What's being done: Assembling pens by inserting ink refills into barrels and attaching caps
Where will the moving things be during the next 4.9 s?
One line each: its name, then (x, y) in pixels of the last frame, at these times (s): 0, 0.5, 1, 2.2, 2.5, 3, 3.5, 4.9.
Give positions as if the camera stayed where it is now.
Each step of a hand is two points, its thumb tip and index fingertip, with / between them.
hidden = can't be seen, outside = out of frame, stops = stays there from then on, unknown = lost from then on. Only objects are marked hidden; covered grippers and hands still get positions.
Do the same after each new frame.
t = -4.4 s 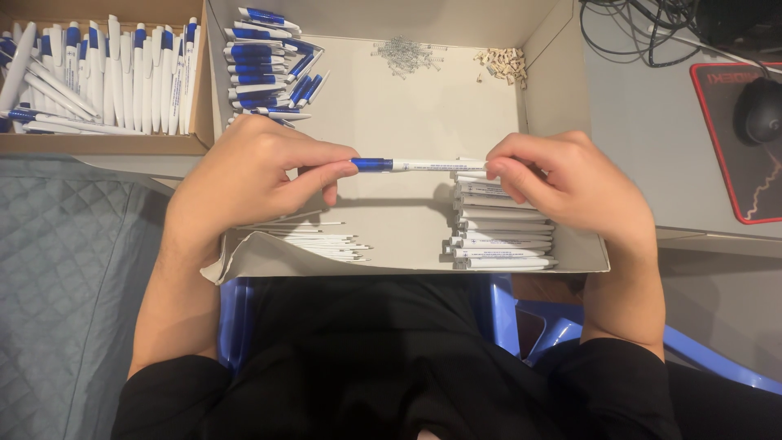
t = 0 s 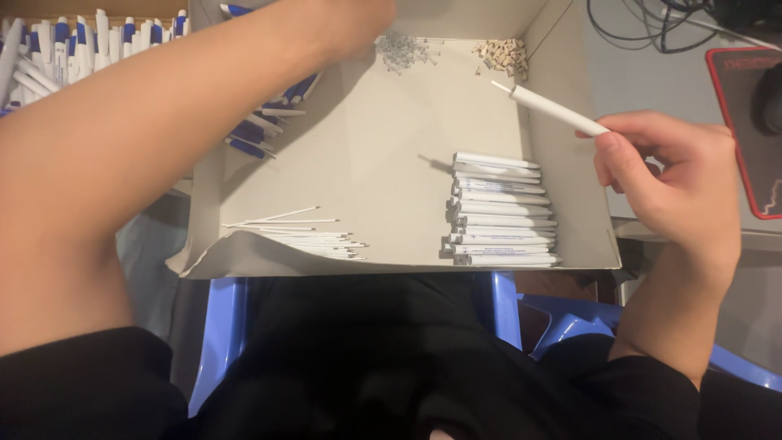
white pen barrel: (562, 112) (557, 112) (541, 116) (482, 166) (492, 167) (499, 149) (484, 140) hidden
thin white ink refill: (501, 87) (495, 88) (479, 94) (411, 162) (398, 165) (322, 188) hidden hidden
right hand: (608, 127)/(588, 135) (599, 128)/(582, 134) (590, 131)/(576, 142) (445, 178)/(447, 157) (467, 167)/(473, 166) (474, 151)/(475, 156) (489, 144)/(453, 130) (490, 223)/(499, 218)

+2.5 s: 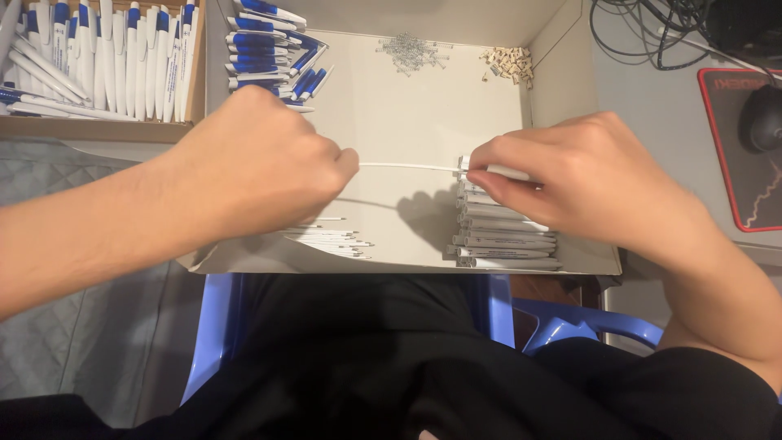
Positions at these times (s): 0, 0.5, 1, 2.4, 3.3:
white pen barrel: (506, 172) (513, 155) (498, 146) hidden hidden
thin white ink refill: (409, 166) (330, 186) hidden hidden hidden
left hand: (287, 159)/(286, 179) (241, 164)/(227, 182) (285, 168)/(261, 169) (408, 257)/(421, 241) (398, 251)/(398, 249)
right hand: (481, 171)/(486, 171) (489, 155)/(488, 161) (503, 150)/(467, 134) (497, 227)/(505, 223) (503, 232)/(513, 225)

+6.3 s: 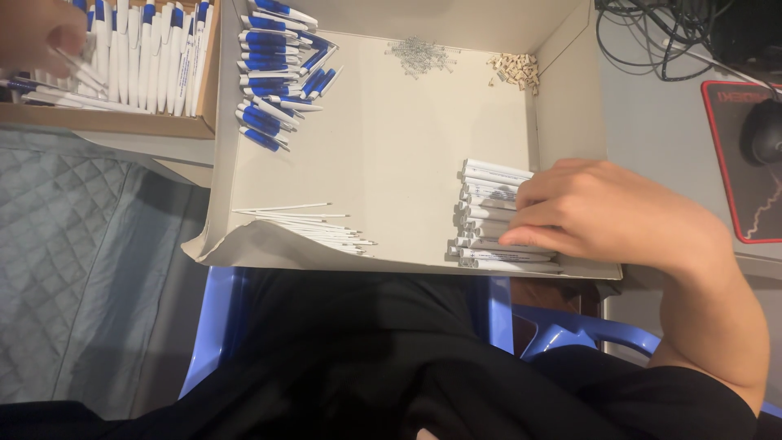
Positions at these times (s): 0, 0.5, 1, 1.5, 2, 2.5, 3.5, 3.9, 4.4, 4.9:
white pen barrel: hidden hidden hidden (450, 157) (456, 167) (454, 157) (442, 187) (453, 185) (452, 165) (452, 151)
blue pen cap: hidden hidden hidden hidden (392, 164) (392, 150) (376, 184) (388, 184) (382, 173) (382, 156)
right hand: (507, 245)/(530, 229) (515, 235)/(546, 215) (498, 182)/(498, 150) (472, 162)/(486, 158) (491, 183)/(479, 169) (496, 170)/(485, 168) (481, 199)/(475, 204) (485, 204)/(481, 190) (497, 172)/(491, 168) (497, 159)/(496, 158)

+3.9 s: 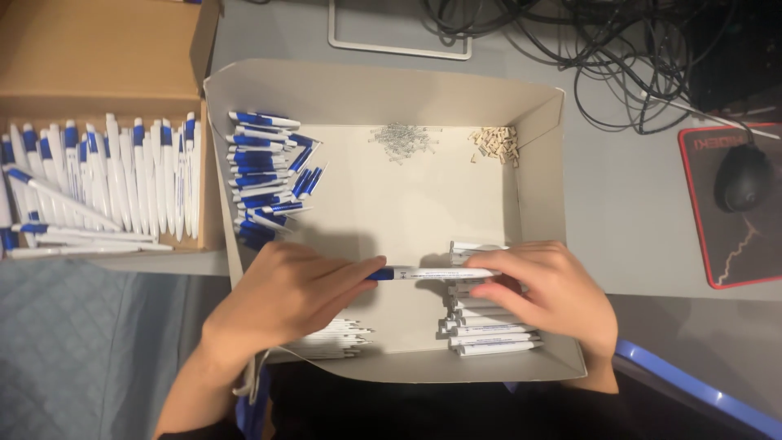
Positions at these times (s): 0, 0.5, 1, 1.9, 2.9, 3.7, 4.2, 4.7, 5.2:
white pen barrel: (442, 274) (441, 256) (441, 242) (443, 233) (434, 237) stops
blue pen cap: (381, 274) (376, 264) (375, 247) (373, 233) (364, 235) stops
left hand: (364, 282)/(381, 261) (364, 274)/(376, 253) (369, 261)/(378, 243) (364, 241)/(366, 247) (358, 242)/(357, 244) (357, 241)/(360, 245) (358, 242)/(360, 249) (358, 242)/(359, 250) (359, 242)/(356, 253)
right hand: (474, 286)/(470, 271) (484, 257)/(479, 251) (483, 245)/(483, 242) (490, 240)/(489, 233) (481, 245)/(484, 244) (486, 240)/(474, 233) (485, 241)/(474, 234) (482, 243)/(485, 241) (484, 240)/(482, 241)

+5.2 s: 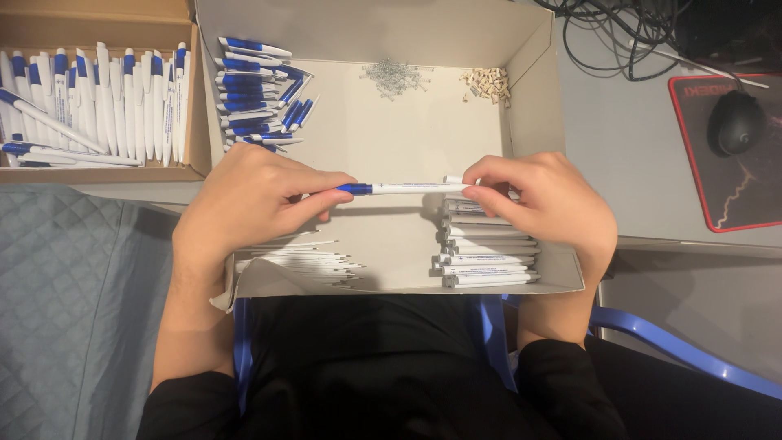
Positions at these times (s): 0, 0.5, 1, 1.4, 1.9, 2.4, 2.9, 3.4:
left hand: (346, 192)/(345, 207) (346, 194)/(350, 201) (346, 195)/(352, 196) stops

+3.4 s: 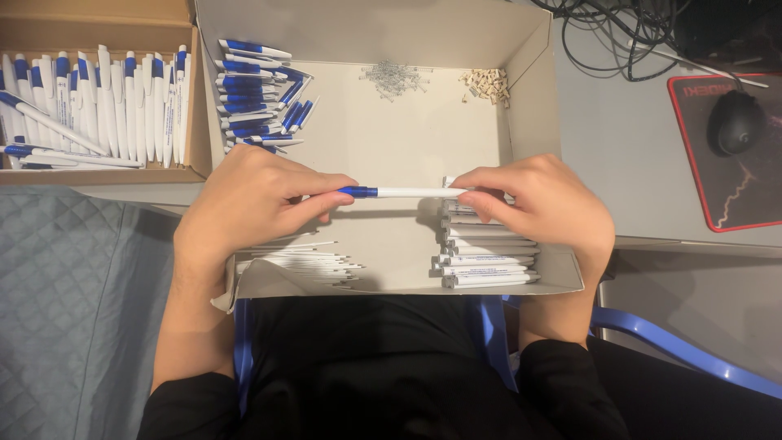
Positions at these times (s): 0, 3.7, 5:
white pen barrel: (426, 192) (448, 224) (468, 212)
right hand: (467, 196)/(456, 195) (490, 214)/(478, 223) (484, 209)/(466, 210)

